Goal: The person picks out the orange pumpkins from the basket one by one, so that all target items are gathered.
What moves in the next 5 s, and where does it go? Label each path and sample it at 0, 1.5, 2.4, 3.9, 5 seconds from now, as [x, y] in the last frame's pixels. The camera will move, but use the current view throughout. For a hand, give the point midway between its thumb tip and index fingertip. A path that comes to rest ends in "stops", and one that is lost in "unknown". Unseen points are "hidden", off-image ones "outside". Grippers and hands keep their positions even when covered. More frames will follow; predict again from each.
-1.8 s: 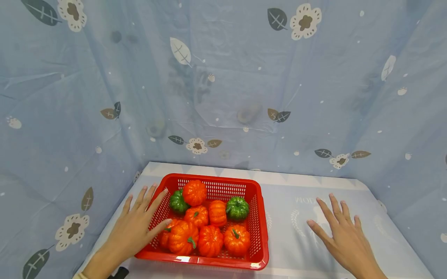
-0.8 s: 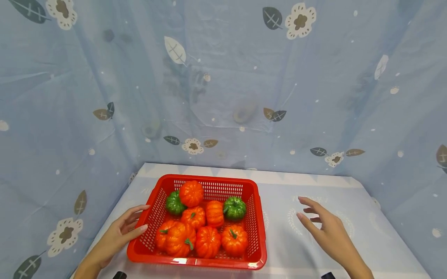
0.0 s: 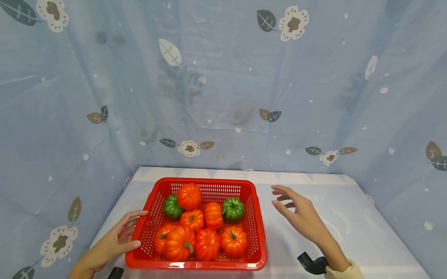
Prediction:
orange pumpkin: [189, 196] [187, 197] [199, 199] [228, 185] [268, 186]
right hand: [270, 195] [175, 194] [189, 200] [221, 184] [264, 185]

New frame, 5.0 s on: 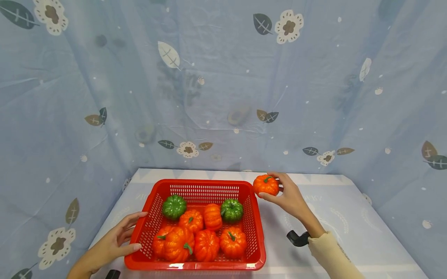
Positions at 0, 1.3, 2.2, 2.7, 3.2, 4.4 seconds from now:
orange pumpkin: [266, 186] [281, 195] stops
right hand: [262, 185] [279, 193] [280, 180] [257, 178] [226, 186] [197, 217]

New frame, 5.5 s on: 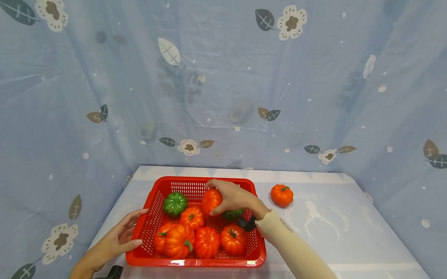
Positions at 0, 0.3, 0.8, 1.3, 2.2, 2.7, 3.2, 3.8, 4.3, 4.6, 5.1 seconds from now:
orange pumpkin: [212, 202] [208, 205] [200, 205] [202, 201] [234, 185] [260, 186] [280, 186] [304, 189] [308, 193] stops
right hand: [205, 201] [200, 207] [194, 208] [197, 202] [228, 184] [254, 184] [277, 186] [303, 186] [307, 192] [307, 192] [306, 195]

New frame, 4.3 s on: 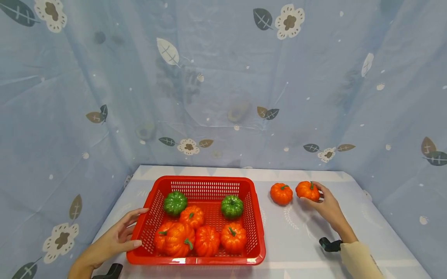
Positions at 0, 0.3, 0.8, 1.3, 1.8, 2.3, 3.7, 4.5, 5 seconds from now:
right hand: [307, 190] [306, 190] [305, 194] [305, 186] [289, 176] [255, 180] [180, 231] [178, 245] [175, 244]

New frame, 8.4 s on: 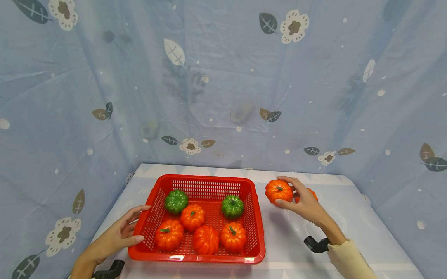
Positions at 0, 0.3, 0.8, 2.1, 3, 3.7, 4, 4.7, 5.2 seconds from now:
orange pumpkin: [279, 192] [292, 193] [313, 194] [330, 199] stops
right hand: [276, 190] [289, 191] [311, 189] [331, 194] [331, 185] [294, 172] [273, 173] [233, 176] [209, 187]

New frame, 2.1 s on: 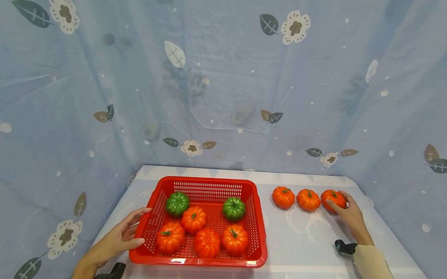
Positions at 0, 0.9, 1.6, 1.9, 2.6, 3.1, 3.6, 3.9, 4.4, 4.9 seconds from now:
right hand: [334, 195] [334, 187] [295, 174] [275, 175] [234, 178] [210, 189] [195, 208] [189, 214] [190, 219] [189, 222]

